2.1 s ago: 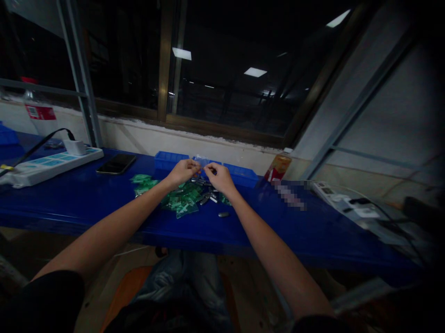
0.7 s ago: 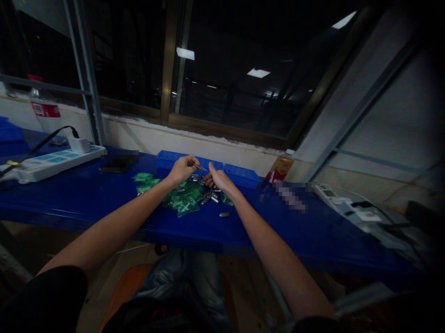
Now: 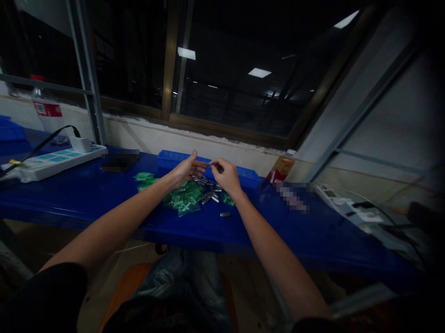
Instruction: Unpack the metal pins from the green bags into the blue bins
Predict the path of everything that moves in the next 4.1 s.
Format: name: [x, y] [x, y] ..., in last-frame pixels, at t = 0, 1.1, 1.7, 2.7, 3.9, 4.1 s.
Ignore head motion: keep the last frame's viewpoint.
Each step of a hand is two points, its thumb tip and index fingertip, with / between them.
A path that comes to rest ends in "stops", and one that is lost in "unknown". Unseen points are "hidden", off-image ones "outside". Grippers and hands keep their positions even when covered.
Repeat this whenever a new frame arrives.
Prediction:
small clear plastic bag of pins: [205, 165] [204, 162] [239, 168] hidden hidden hidden
left hand: [201, 154]/[207, 169] [202, 164]/[203, 163] [218, 187]/[215, 191] [205, 170]/[206, 170] [200, 158]/[200, 170] [203, 164]/[202, 166]
right hand: [212, 166]/[209, 165] [209, 169]/[205, 162] [237, 167]/[239, 168] [209, 171]/[209, 170] [208, 170]/[205, 171] [209, 167]/[206, 164]

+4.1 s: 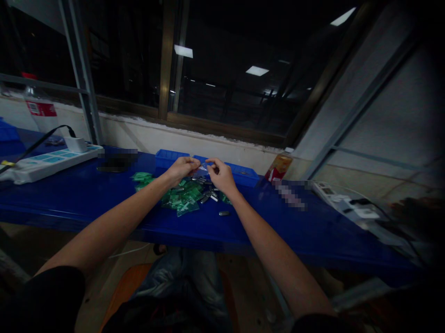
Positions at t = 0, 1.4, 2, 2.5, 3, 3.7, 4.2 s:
small clear plastic bag of pins: [203, 166] [204, 166] [201, 166] [207, 162] [204, 164] [204, 161] [241, 159]
left hand: [201, 164]/[201, 165] [197, 169]/[202, 167] [202, 161]/[201, 164] [204, 171]/[206, 166] [200, 165]/[202, 165] [203, 161]/[201, 165] [212, 184]/[213, 176]
right hand: [208, 166]/[205, 163] [207, 161]/[203, 169] [209, 167]/[202, 166] [209, 162]/[206, 168] [210, 158]/[204, 164] [211, 168]/[204, 164] [242, 159]/[242, 154]

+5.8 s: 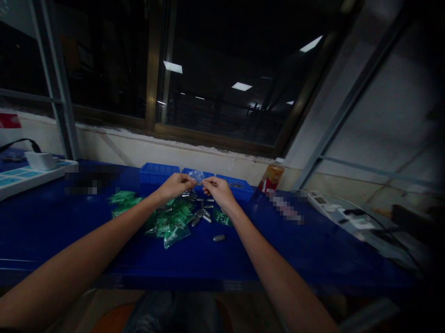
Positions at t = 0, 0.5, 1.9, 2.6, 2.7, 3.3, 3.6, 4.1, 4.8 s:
small clear plastic bag of pins: [197, 177] [195, 177] [197, 178] [201, 182] [202, 178] [198, 177] [199, 176] [200, 178] [197, 187]
left hand: [198, 182]/[196, 186] [197, 180]/[194, 185] [192, 168]/[195, 184] [198, 189]/[201, 191] [200, 188]/[203, 189] [199, 177]/[195, 180] [200, 181]/[197, 184] [197, 184]/[197, 187] [192, 181]/[198, 180]

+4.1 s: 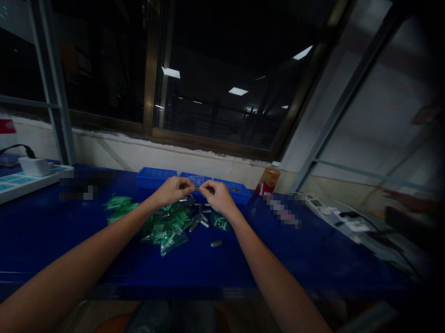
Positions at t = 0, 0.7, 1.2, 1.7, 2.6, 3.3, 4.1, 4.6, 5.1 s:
small clear plastic bag of pins: [197, 183] [194, 192] [247, 169] hidden hidden hidden hidden hidden hidden
small grey metal piece: hidden hidden hidden hidden [178, 185] [190, 189] stops
left hand: [194, 189]/[194, 192] [189, 186]/[195, 185] [189, 206]/[192, 202] [181, 201]/[190, 201] [177, 187]/[181, 186] [188, 192]/[192, 187] [186, 193]/[187, 187] [184, 190]/[183, 197] [186, 196]/[186, 190]
right hand: [201, 189]/[200, 193] [197, 187]/[198, 189] [247, 167]/[246, 167] [213, 186]/[212, 188] [198, 197]/[196, 194] [193, 187]/[189, 191] [190, 191]/[188, 195] [189, 195]/[186, 191] [191, 190]/[190, 195]

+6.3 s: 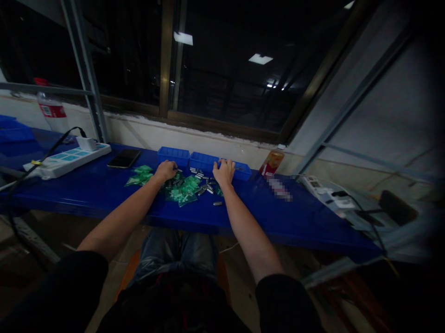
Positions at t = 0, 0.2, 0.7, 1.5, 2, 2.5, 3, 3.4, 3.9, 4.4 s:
small grey metal piece: hidden hidden [191, 166] [196, 169] [195, 170] [196, 169] [214, 152] hidden hidden hidden
small grey metal piece: hidden hidden hidden hidden hidden hidden [184, 169] [185, 168] [192, 167] [195, 172]
left hand: [176, 170]/[177, 167] [174, 170]/[178, 166] [190, 162]/[190, 161] [195, 167]/[194, 173] [194, 170]/[195, 171] [194, 165]/[192, 173] [183, 170]/[186, 167] [183, 167]/[186, 167] [189, 168]/[191, 167] [192, 178]/[192, 177]
right hand: [216, 163]/[218, 162] [210, 160]/[210, 162] [195, 167]/[192, 167] [195, 173]/[194, 168] [197, 168]/[198, 176] [195, 172]/[195, 170] [213, 153]/[214, 154] [210, 159]/[212, 156] [195, 172]/[192, 165] [197, 173]/[195, 172]

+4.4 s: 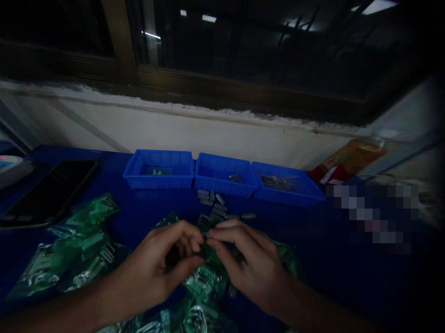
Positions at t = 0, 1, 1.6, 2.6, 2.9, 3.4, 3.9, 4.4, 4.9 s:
small grey metal piece: [206, 237] [199, 247] [202, 252] [197, 246] [204, 237] [244, 180] hidden hidden hidden
small grey metal piece: hidden hidden hidden hidden hidden hidden [185, 250] [197, 278] [195, 270]
left hand: [201, 260]/[201, 251] [196, 245]/[194, 252] [198, 249]/[187, 268] [193, 253]/[197, 240] [192, 242]/[198, 235] [180, 272]/[177, 251] [182, 254]/[185, 241] [186, 278]/[191, 276] [187, 274]/[193, 272]
right hand: [213, 244]/[208, 245] [205, 253]/[199, 247] [203, 260]/[200, 249] [205, 249]/[205, 248] [212, 242]/[209, 235] [245, 184]/[249, 180] [208, 269]/[203, 244] [199, 286]/[200, 275] [194, 293]/[196, 270]

